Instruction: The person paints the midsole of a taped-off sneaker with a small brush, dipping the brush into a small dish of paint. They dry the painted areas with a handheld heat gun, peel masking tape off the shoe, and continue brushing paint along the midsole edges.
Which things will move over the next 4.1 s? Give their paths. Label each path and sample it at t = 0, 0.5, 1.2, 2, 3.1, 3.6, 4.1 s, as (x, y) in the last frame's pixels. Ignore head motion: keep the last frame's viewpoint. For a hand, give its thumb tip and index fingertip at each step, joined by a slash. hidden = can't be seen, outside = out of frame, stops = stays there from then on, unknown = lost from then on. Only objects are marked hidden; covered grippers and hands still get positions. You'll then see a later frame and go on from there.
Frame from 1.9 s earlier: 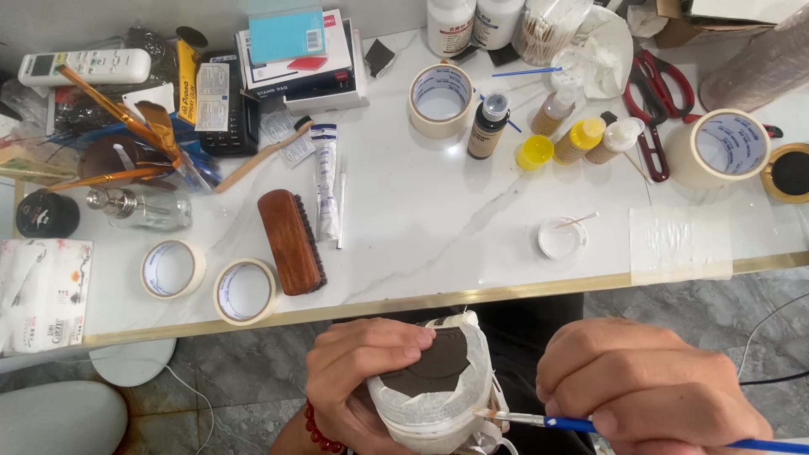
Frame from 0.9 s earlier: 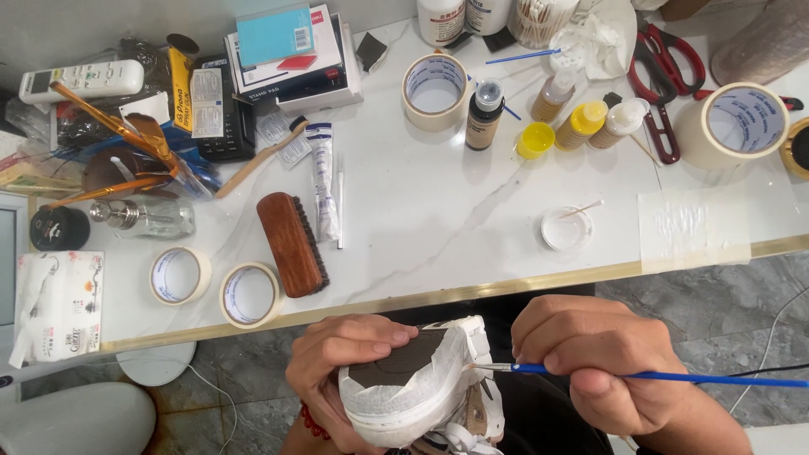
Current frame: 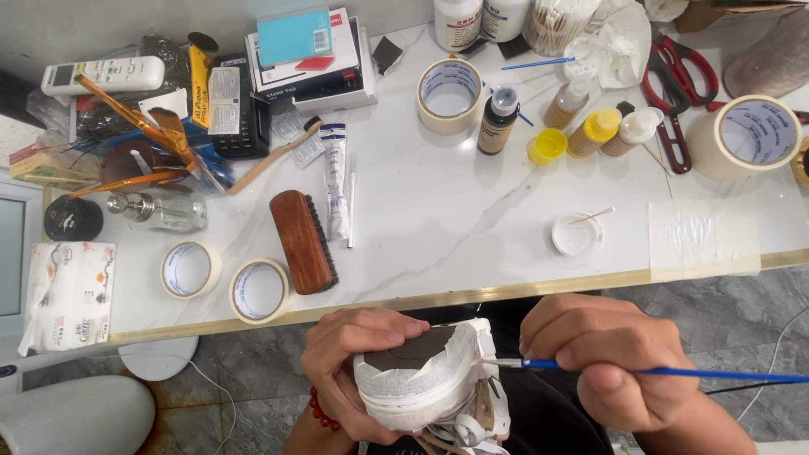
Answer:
blue-handled paintbrush: (657, 372) (662, 389) outside outside (586, 386) (599, 403) (616, 427)
left hand: (420, 416)/(398, 335) (426, 405)/(406, 333) (431, 415)/(416, 332) (448, 426)/(430, 340) (453, 405)/(433, 328) stops
right hand: (592, 363)/(570, 354) (589, 387)/(565, 368) outside/(547, 422) outside/(475, 449) (502, 409)/(508, 383) (591, 413)/(573, 396) (614, 449)/(587, 389)

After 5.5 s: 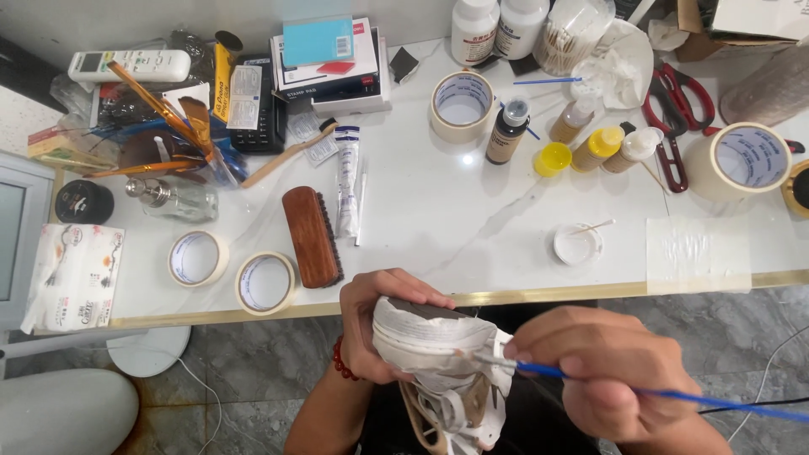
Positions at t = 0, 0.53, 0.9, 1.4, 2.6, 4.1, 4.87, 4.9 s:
white and tan sneaker: (445, 369) (435, 369) (433, 359) (422, 353) (417, 358) (421, 363) (424, 318) (426, 317)
blue-handled paintbrush: (645, 391) (603, 335) (591, 305) (564, 301) (581, 311) (601, 372) (740, 261) (733, 259)
left hand: (408, 371)/(422, 300) (380, 349)/(401, 283) (376, 326)/(392, 269) (364, 307)/(387, 254) (348, 320)/(381, 272) (338, 336)/(387, 275) (384, 261)/(402, 234) (390, 255)/(404, 231)
right hand: (611, 376)/(582, 355) (578, 323)/(555, 315) (574, 296)/(550, 295) (548, 301)/(525, 286) (566, 304)/(544, 302) (600, 375)/(561, 346) (730, 245)/(724, 284) (719, 243)/(720, 287)

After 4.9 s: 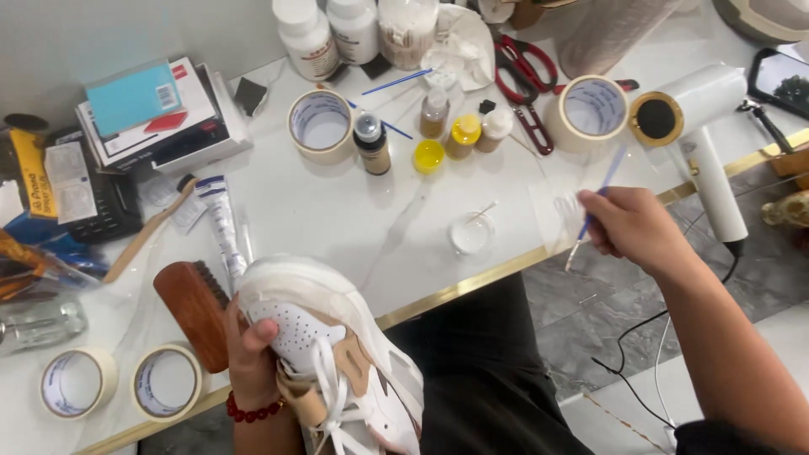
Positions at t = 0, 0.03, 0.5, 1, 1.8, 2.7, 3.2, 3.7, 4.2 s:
white and tan sneaker: (335, 360) (337, 359) (336, 321) (354, 312) (350, 297) (330, 321) (341, 366) (331, 386) (319, 414)
blue-handled paintbrush: (597, 202) (591, 202) (628, 168) (593, 229) (572, 211) stops
white and gold heat gun (hair dryer): (689, 105) (689, 105) (689, 105) (689, 105) (689, 105) (667, 210) (492, 258) (490, 378) (482, 332)
left hand: (268, 321)/(288, 280) (273, 313)/(289, 276) (294, 253)/(284, 230) (320, 239)/(252, 209) (438, 362)/(370, 297) (320, 409)/(298, 356) (308, 442)/(312, 392) outside/(304, 421) outside/(299, 450)
right hand: (585, 190)/(592, 226) (577, 191)/(590, 229) (629, 156)/(629, 165) (580, 230)/(587, 220) (586, 242)/(628, 198) (638, 284)/(661, 287) (518, 275)/(541, 265) (565, 378)/(538, 352) (566, 332)/(554, 330)

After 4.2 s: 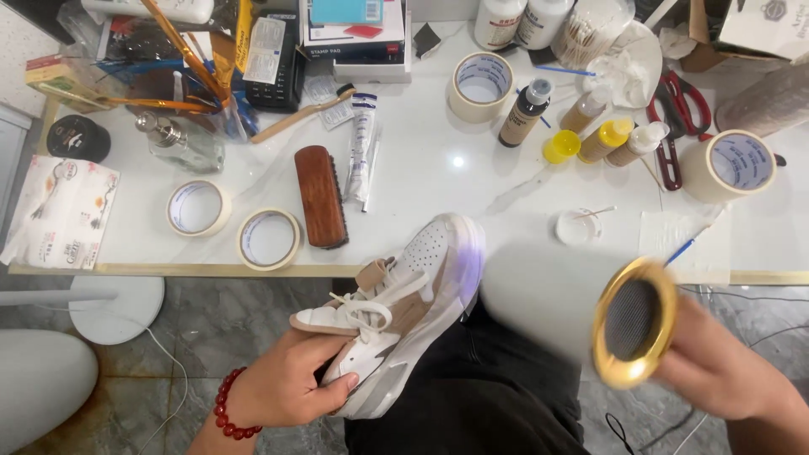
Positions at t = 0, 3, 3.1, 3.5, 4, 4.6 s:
white and tan sneaker: (394, 316) hidden hidden (371, 305) (372, 320) (372, 322)
white and gold heat gun (hair dryer): (575, 307) (581, 250) (579, 239) (566, 222) (516, 219) (473, 218)
right hand: (644, 351)/(628, 347) (636, 295)/(646, 289) (634, 287)/(644, 284) (607, 277)/(621, 277) (572, 261)/(581, 255) (528, 269)/(531, 247)

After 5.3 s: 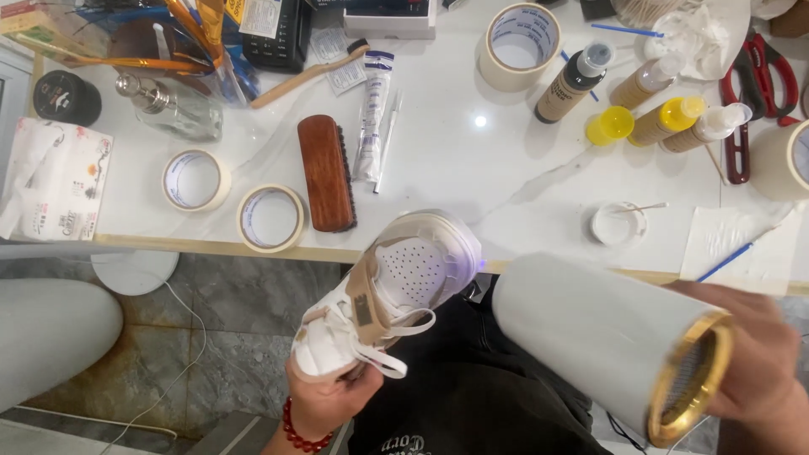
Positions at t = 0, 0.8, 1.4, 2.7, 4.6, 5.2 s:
white and tan sneaker: (386, 293) (389, 316) (375, 309) (383, 308) hidden (389, 319)
white and gold heat gun (hair dryer): (613, 344) (587, 401) (608, 358) (565, 406) (601, 266) (611, 334)
left hand: (381, 359)/(368, 331) (364, 378)/(365, 354) (376, 356)/(369, 341) (366, 374)/(359, 341) unknown
right hand: (650, 344)/(672, 315) (655, 413)/(639, 349) (691, 351)/(698, 321) (643, 407)/(615, 359) (686, 308)/(693, 305) unknown

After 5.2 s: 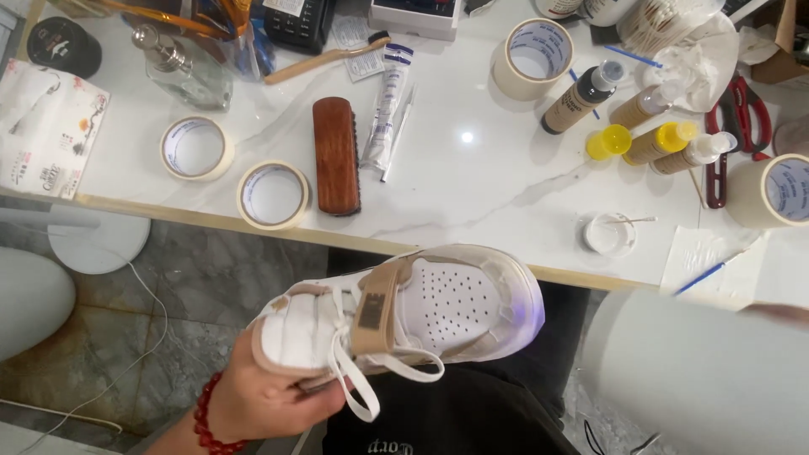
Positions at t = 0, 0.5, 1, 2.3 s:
white and tan sneaker: (394, 316) (399, 323) (388, 320) (398, 297)
white and gold heat gun (hair dryer): (598, 347) (608, 415) (575, 415) (589, 404)
left hand: (353, 384)/(341, 322) (353, 373)/(362, 351) (355, 371)/(363, 349) (366, 345)/(366, 326)

